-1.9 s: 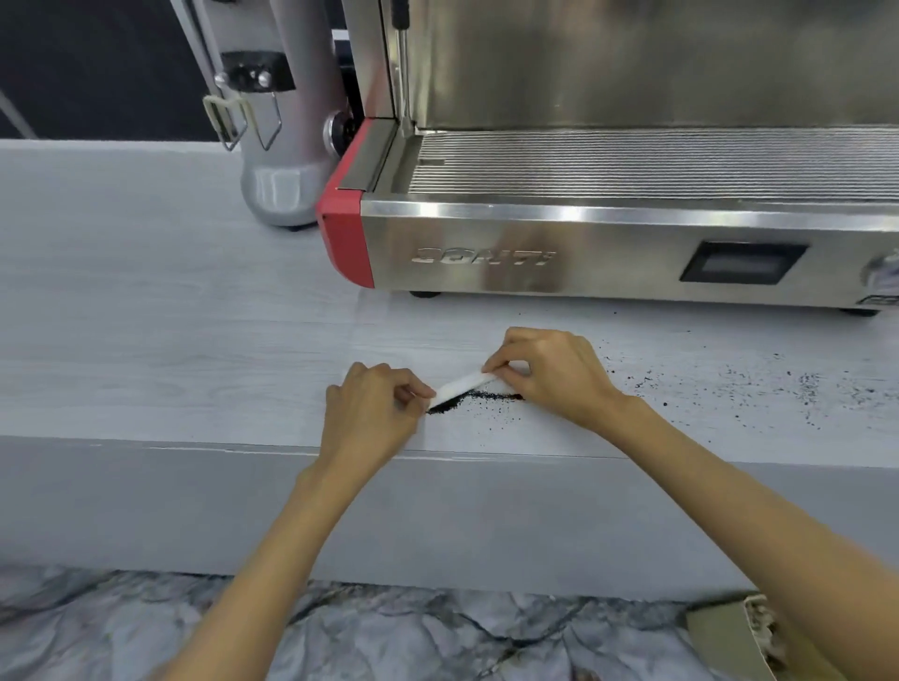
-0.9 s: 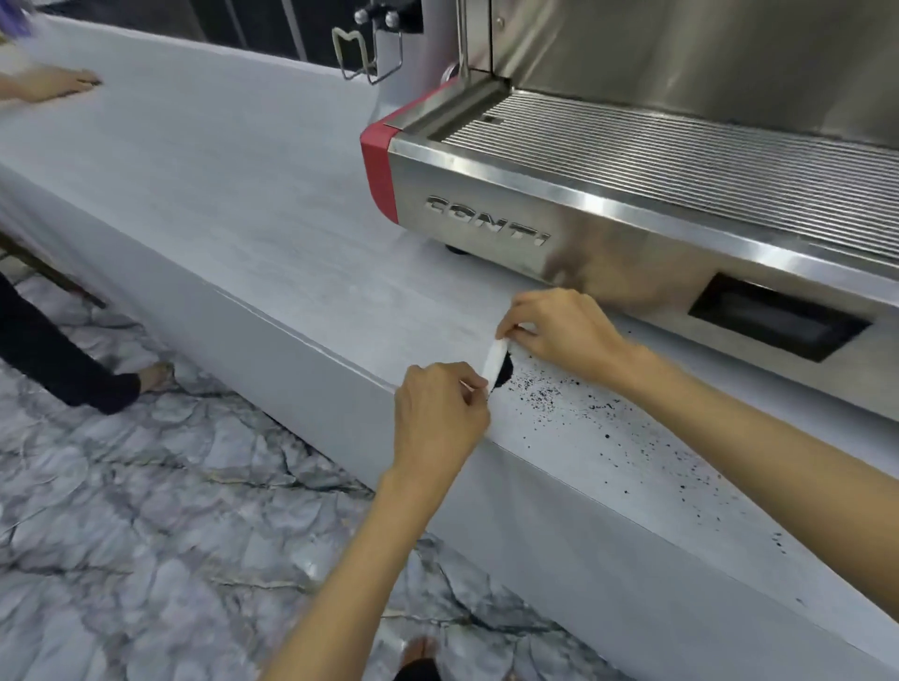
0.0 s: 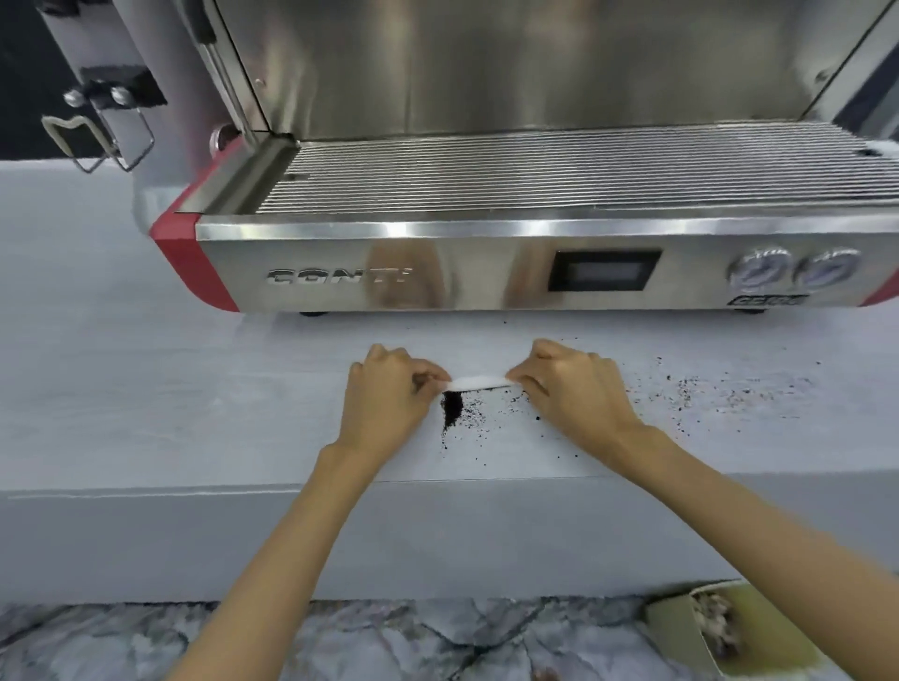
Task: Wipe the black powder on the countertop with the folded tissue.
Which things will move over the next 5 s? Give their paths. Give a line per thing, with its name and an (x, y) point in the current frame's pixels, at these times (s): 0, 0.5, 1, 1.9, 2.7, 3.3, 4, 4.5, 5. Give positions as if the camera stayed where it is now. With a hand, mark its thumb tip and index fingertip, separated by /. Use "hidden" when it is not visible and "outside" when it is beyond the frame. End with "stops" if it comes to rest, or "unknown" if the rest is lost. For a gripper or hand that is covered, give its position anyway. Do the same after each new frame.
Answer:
folded white tissue: (478, 382) (417, 336) (445, 385) (493, 410) (591, 356) (507, 353) (522, 401) (606, 420) (720, 399)
pile of black powder: (452, 407) (453, 414) (453, 414) (497, 418) (558, 420) (558, 420) (558, 420) (598, 424) (714, 405)
left hand: (443, 372)/(449, 371) (389, 321)/(388, 325) (407, 380)/(410, 379) (472, 441)/(486, 433) (559, 342)/(557, 338) (470, 347)/(477, 342) (500, 422)/(506, 416) (615, 453)/(612, 444) (739, 427)/(728, 416)
right hand: (528, 386)/(513, 387) (485, 366)/(468, 361) (488, 360)/(473, 367) (497, 368)/(485, 375) (640, 340)/(615, 343) (557, 335)/(527, 335) (545, 358)/(526, 366) (596, 372)/(581, 381) (706, 358)/(689, 367)

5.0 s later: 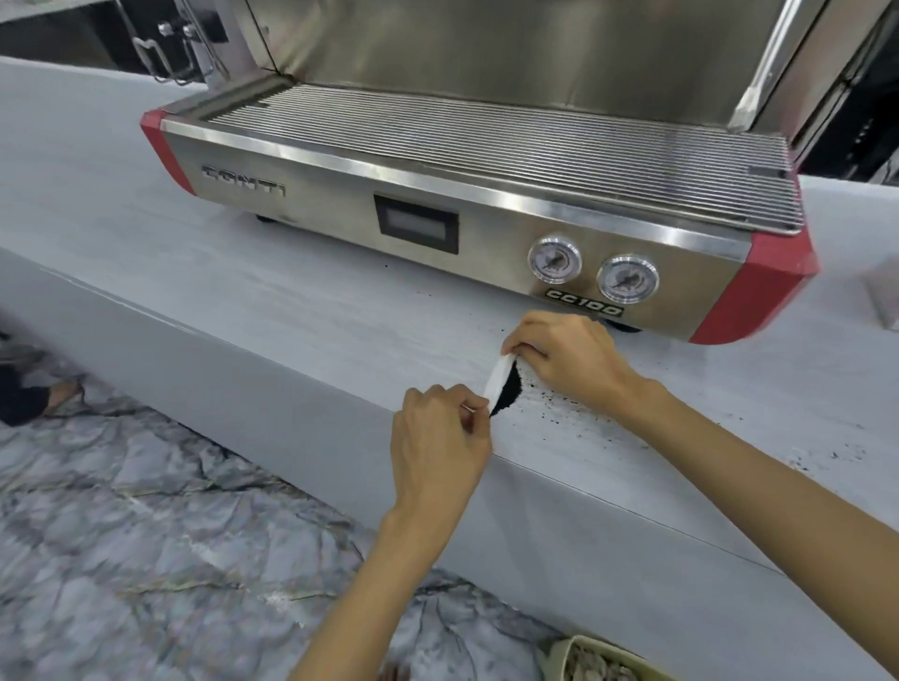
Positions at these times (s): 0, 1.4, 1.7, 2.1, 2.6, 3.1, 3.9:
folded white tissue: (499, 379) (514, 373) (532, 346) (530, 396) (434, 359) (598, 418) (648, 351)
pile of black powder: (510, 390) (524, 399) (524, 398) (524, 411) (516, 408) (592, 436) (636, 452)
left hand: (477, 399)/(485, 392) (479, 356)/(488, 360) (495, 327)/(506, 330) (494, 374)/(504, 381) (396, 369)/(409, 366) (572, 441)/(578, 431) (608, 330)/(603, 331)
right hand: (516, 342)/(503, 348) (567, 362)/(551, 361) (577, 330)/(564, 321) (580, 407)/(566, 400) (466, 328)/(453, 332) (622, 386)/(607, 387) (712, 343)/(686, 343)

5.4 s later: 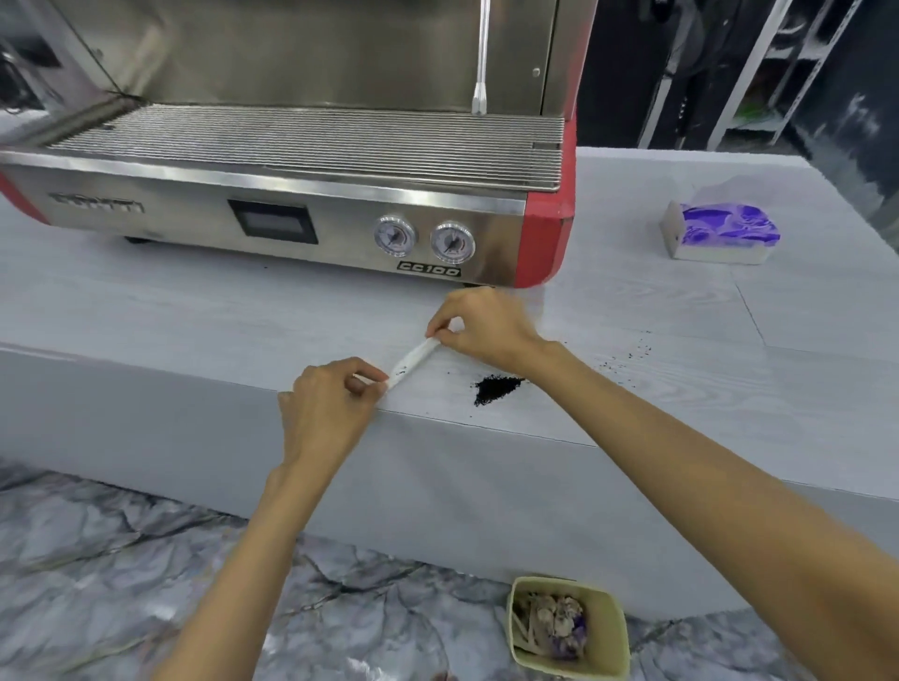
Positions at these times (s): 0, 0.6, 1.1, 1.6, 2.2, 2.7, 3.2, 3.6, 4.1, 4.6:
folded white tissue: (412, 361) (551, 374) (641, 374) (624, 294) (636, 349) (562, 309) (666, 391) (722, 362) (680, 408) (613, 396)
pile of black powder: (494, 388) (553, 388) (638, 398) (637, 403) (637, 403) (637, 403) (650, 410) (654, 406) (617, 413) (620, 411)
left hand: (383, 376)/(389, 377) (544, 408)/(552, 403) (628, 393)/(634, 391) (588, 287)/(586, 286) (593, 339)/(595, 341) (536, 314)/(537, 314) (628, 387)/(633, 391) (685, 339)/(686, 340) (642, 374)/(644, 379) (584, 408)/(589, 411)
right hand: (438, 326)/(427, 331) (551, 338)/(539, 345) (642, 332)/(631, 339) (663, 282)/(646, 283) (683, 337)/(665, 339) (596, 285)/(576, 291) (709, 372)/(692, 375) (779, 367)/(757, 358) (738, 420)/(719, 411) (641, 364)/(626, 367)

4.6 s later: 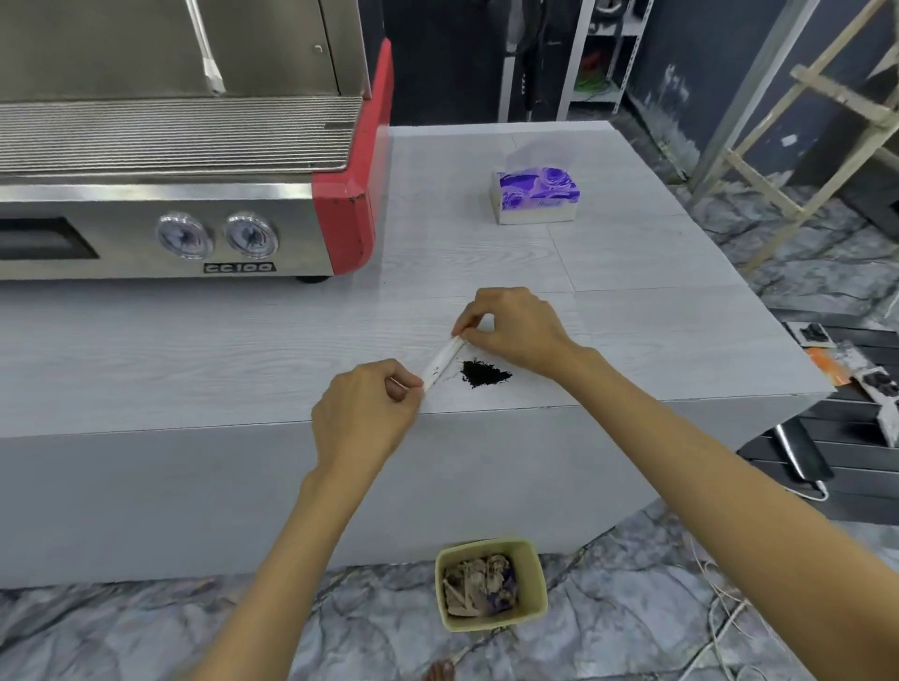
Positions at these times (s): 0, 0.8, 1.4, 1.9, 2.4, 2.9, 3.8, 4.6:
folded white tissue: (441, 362) (526, 339) (532, 384) (508, 359) (533, 381) (540, 361) (547, 392) (552, 415)
pile of black powder: (483, 374) (483, 374) (510, 386) (534, 397) (542, 398) (537, 395) hidden hidden
left hand: (412, 379)/(418, 381) (492, 335)/(495, 334) (494, 379)/(496, 380) (473, 368)/(478, 368) (505, 398)/(510, 399) (502, 359)/(506, 358) (507, 385)/(510, 384) (508, 405)/(512, 406)
right hand: (464, 327)/(453, 333) (567, 318)/(553, 321) (579, 369)/(562, 369) (546, 330)/(531, 336) (557, 346)/(542, 351) (584, 337)/(567, 340) (596, 377)/(583, 377) (604, 406)/(591, 407)

